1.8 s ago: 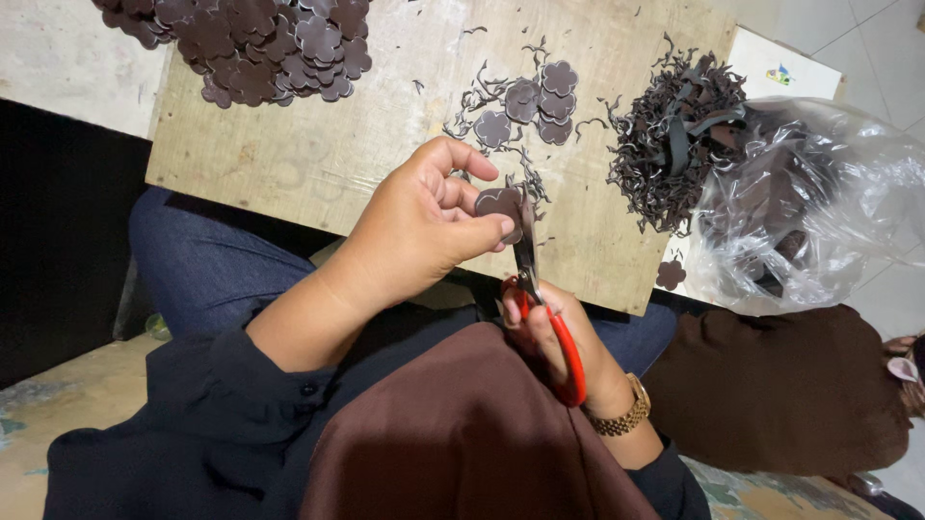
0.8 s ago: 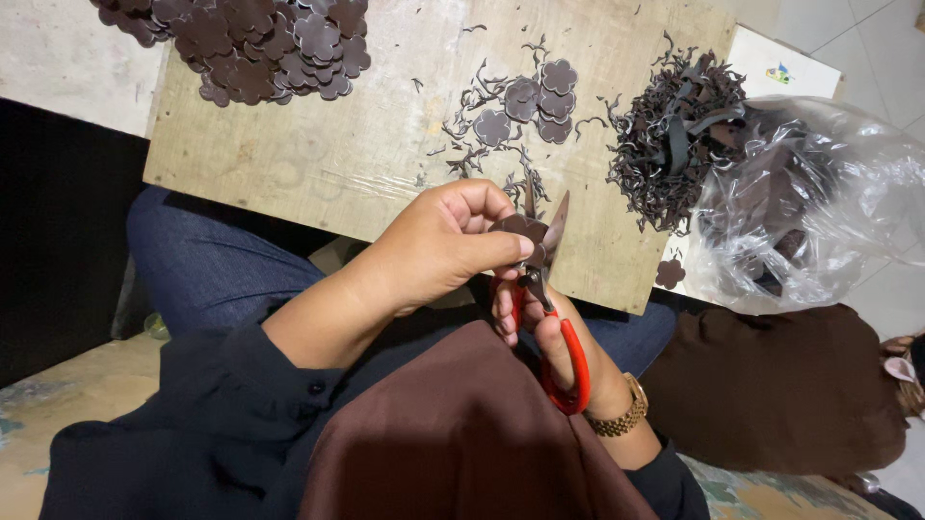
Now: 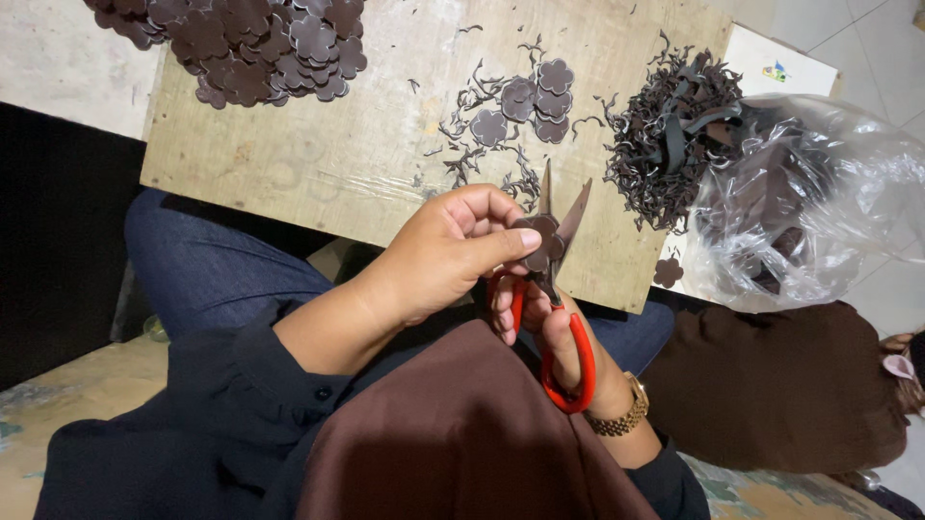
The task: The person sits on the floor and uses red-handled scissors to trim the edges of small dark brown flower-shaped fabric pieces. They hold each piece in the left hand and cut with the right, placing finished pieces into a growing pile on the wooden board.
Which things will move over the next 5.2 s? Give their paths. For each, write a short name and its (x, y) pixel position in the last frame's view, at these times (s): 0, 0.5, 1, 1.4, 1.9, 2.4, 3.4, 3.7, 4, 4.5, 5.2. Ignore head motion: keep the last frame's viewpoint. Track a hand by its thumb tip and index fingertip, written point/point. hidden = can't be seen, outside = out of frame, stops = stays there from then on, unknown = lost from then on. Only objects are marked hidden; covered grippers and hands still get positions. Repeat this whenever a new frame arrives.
red-handled scissors: (549, 290) (546, 284) (545, 288) (547, 285) (543, 285) (537, 285) stops
dark brown flower-shaped fabric piece: (538, 243) (539, 234) (535, 237) (535, 235) (519, 229) (514, 228) (492, 211) (490, 204) (485, 194) (500, 202) (502, 206)
left hand: (528, 237)/(523, 235) (528, 233)/(517, 233) (525, 233)/(515, 233) (528, 232)/(517, 232) (515, 224)/(513, 218) (519, 220)/(523, 222) (508, 207)/(506, 209) (508, 209)/(503, 203) (497, 198)/(500, 194) (506, 215)/(497, 196) (512, 220)/(501, 202)
right hand: (564, 313)/(497, 294) (558, 294)/(506, 292) (561, 314)/(504, 303) (562, 303)/(518, 310) (550, 305)/(519, 315) (545, 303)/(513, 313) (538, 302)/(517, 318) (534, 300)/(516, 318) (539, 295)/(516, 321) (536, 310)/(493, 303) (539, 307)/(508, 318)

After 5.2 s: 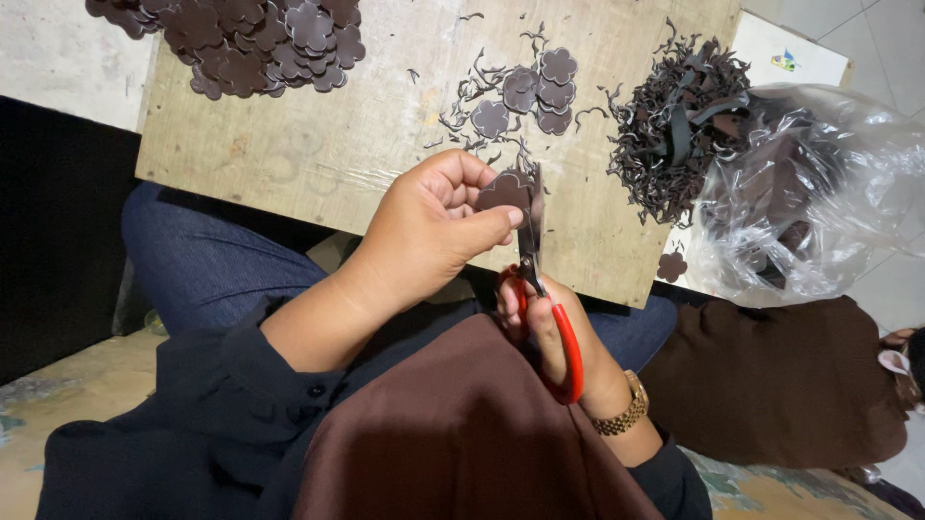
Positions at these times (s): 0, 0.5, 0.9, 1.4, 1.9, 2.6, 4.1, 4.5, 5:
dark brown flower-shaped fabric piece: (503, 199) (505, 199) (506, 197) (511, 199) (513, 219) (526, 227) (517, 222) (511, 215) (502, 203)
left hand: (513, 214)/(503, 195) (510, 210)/(498, 185) (507, 209)/(492, 177) (513, 212)/(494, 180) (517, 229)/(513, 220) (522, 224)/(521, 225) (513, 216)/(513, 215) (511, 211)/(508, 207) (505, 206)/(501, 197)
right hand: (541, 303)/(509, 314) (539, 308)/(514, 318) (534, 308)/(504, 312) (537, 301)/(509, 314) (548, 315)/(492, 288) (554, 317)/(497, 303) (548, 295)/(514, 310) (543, 293)/(512, 311) (539, 290)/(514, 312)

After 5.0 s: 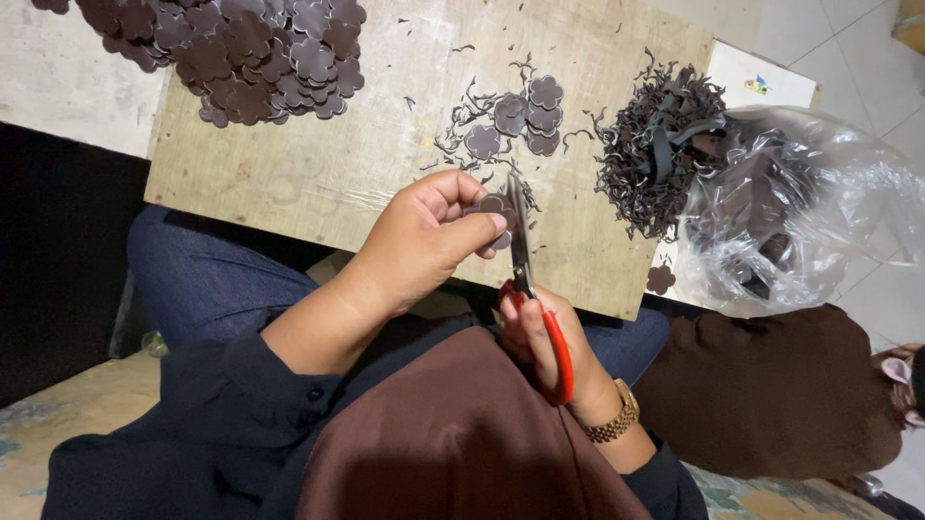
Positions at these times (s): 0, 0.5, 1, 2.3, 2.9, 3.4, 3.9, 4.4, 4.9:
dark brown flower-shaped fabric piece: (494, 220) (484, 212) (487, 223) (490, 217) (505, 186) (503, 191) (497, 200) (504, 215) (502, 215)
left hand: (497, 222)/(494, 214) (494, 219)/(497, 204) (493, 231)/(480, 195) (495, 227)/(483, 192) (510, 197)/(500, 156) (508, 208)/(499, 165) (498, 213)/(491, 189) (507, 229)/(495, 206) (504, 230)/(493, 205)
right hand: (532, 302)/(509, 324) (525, 312)/(489, 312) (525, 316)/(490, 320) (523, 315)/(496, 325) (536, 289)/(511, 305) (525, 305)/(499, 316) (514, 311)/(485, 308) (527, 329)/(484, 311) (532, 328)/(496, 327)

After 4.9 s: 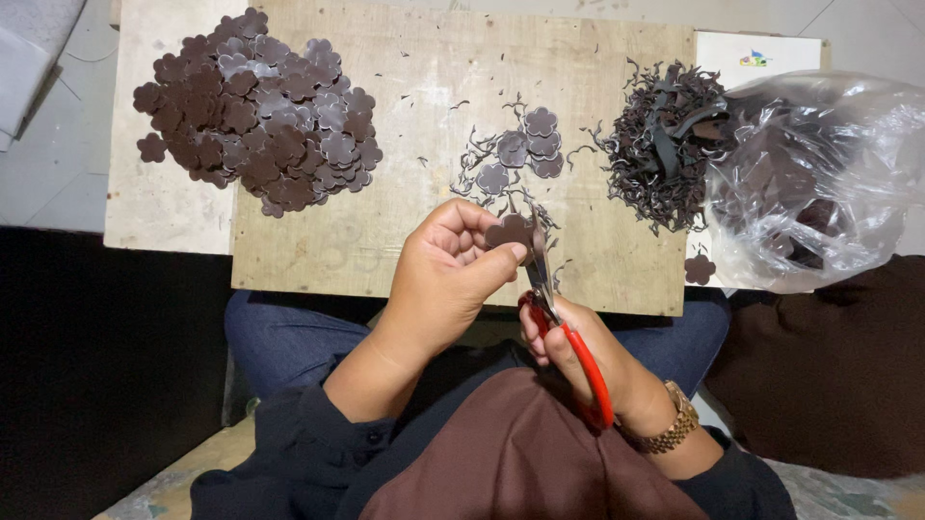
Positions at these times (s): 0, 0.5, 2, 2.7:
left hand: (514, 249)/(501, 230) (516, 254)/(503, 234) (522, 246)/(515, 243) (519, 248)/(515, 244)

